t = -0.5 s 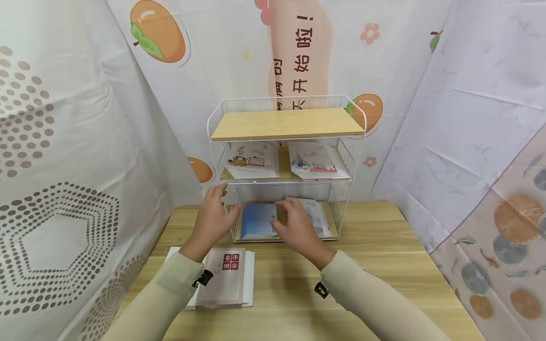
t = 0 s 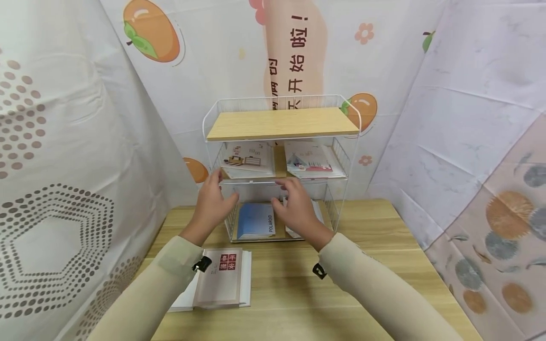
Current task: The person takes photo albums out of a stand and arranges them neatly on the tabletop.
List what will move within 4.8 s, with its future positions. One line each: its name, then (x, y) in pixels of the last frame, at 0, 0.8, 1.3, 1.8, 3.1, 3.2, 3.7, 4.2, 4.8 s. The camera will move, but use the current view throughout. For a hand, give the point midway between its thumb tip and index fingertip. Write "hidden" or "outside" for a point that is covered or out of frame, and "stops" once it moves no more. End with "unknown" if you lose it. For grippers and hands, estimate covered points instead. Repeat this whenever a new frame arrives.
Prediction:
white photo album with furniture illustration: (248, 159) (248, 159) (250, 160) (251, 160) (253, 168) (253, 169) (255, 175) (254, 182) (254, 189)
left hand: (225, 180) (224, 172) (230, 172) (229, 173) (228, 183) (227, 186) (226, 193) (227, 204) (227, 211)
right hand: (271, 190) (265, 179) (263, 179) (263, 178) (273, 182) (274, 183) (277, 189) (276, 198) (274, 206)

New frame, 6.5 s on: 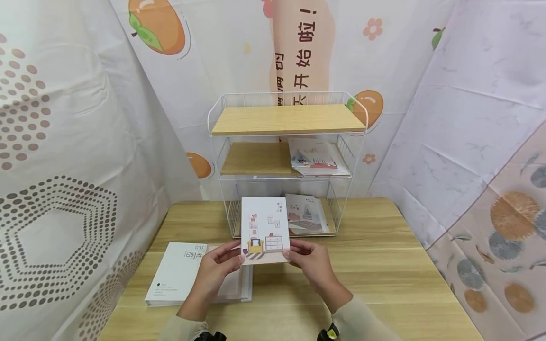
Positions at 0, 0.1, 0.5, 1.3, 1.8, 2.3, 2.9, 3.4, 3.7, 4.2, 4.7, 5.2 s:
white photo album with furniture illustration: (264, 229) (265, 233) (267, 249) (272, 266) (271, 268) (270, 268) (270, 267) (268, 268) stops
left hand: (239, 252) (239, 255) (241, 269) (249, 285) (248, 288) (248, 288) (248, 288) (245, 285) (242, 279) (247, 267) (258, 244) (266, 224)
right hand: (284, 249) (284, 254) (285, 269) (286, 287) (286, 287) (286, 287) (285, 287) (285, 288) (286, 287) (288, 274) (301, 252) (312, 234)

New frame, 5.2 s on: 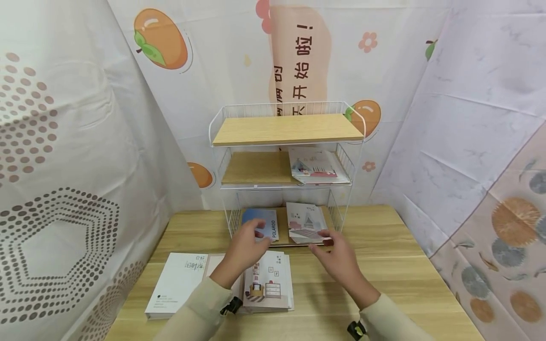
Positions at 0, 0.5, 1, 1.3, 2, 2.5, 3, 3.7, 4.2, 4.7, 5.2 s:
white and pink photo album with blue tent illustration: (317, 166) (317, 166) (317, 166) (317, 166) (317, 166) (317, 166) (317, 167) (319, 170) (321, 174) (320, 181) (322, 188)
left hand: (266, 232) (271, 214) (278, 197) (283, 187) (288, 180) (296, 180) (297, 182) (299, 190) (302, 189) (301, 193) (302, 204)
right hand: (313, 242) (323, 221) (331, 204) (334, 193) (337, 184) (338, 183) (340, 184) (346, 179) (347, 185) (345, 191) (343, 200)

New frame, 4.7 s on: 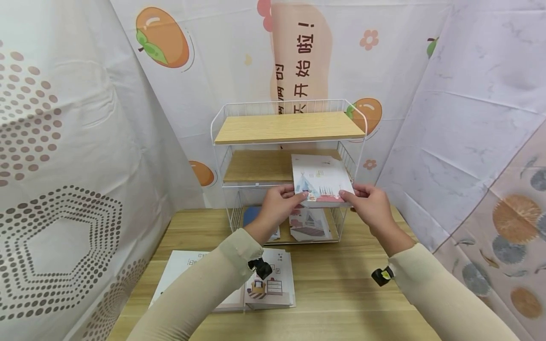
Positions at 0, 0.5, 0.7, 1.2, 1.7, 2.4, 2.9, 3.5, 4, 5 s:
white and pink photo album with blue tent illustration: (322, 179) (323, 186) (323, 189) (324, 195) (323, 205) (323, 222) (321, 240) (318, 259) (317, 270) (317, 274)
left hand: (303, 191) (304, 202) (303, 205) (304, 215) (303, 225) (302, 244) (302, 263) (300, 281) (299, 292) (297, 300)
right hand: (346, 189) (344, 198) (345, 202) (345, 209) (347, 219) (347, 239) (344, 255) (341, 273) (338, 285) (338, 290)

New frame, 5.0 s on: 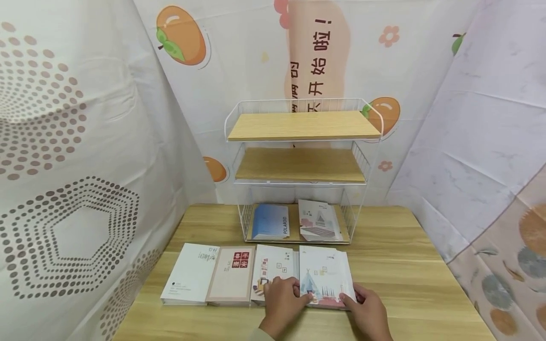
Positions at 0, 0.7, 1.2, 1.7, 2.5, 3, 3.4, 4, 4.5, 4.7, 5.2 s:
white and pink photo album with blue tent illustration: (325, 276) (326, 273) (327, 273) (330, 266) stops
left hand: (304, 300) (304, 298) (303, 293) (290, 279) (271, 262) (262, 246) (259, 236) (260, 229) unknown
right hand: (347, 293) (346, 292) (346, 292) (347, 287) (323, 271) (306, 260) (297, 245) (289, 239) (285, 238) stops

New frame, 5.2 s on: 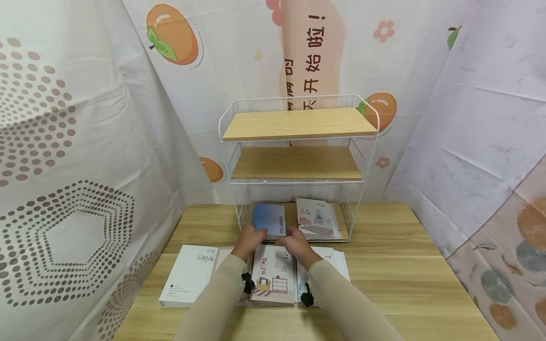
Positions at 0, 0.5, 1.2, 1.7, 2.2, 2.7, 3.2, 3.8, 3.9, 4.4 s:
blue Polaroid photo album: (269, 220) (269, 222) (273, 226) (278, 228) (291, 237) (310, 250) (338, 265) (367, 277) (371, 277) (379, 281)
left hand: (258, 228) (255, 227) (253, 235) (259, 239) (271, 251) (289, 267) (317, 280) (345, 291) (349, 292) (359, 295)
right hand: (279, 236) (283, 232) (287, 237) (291, 239) (308, 252) (327, 267) (359, 285) (390, 296) (395, 297) (405, 300)

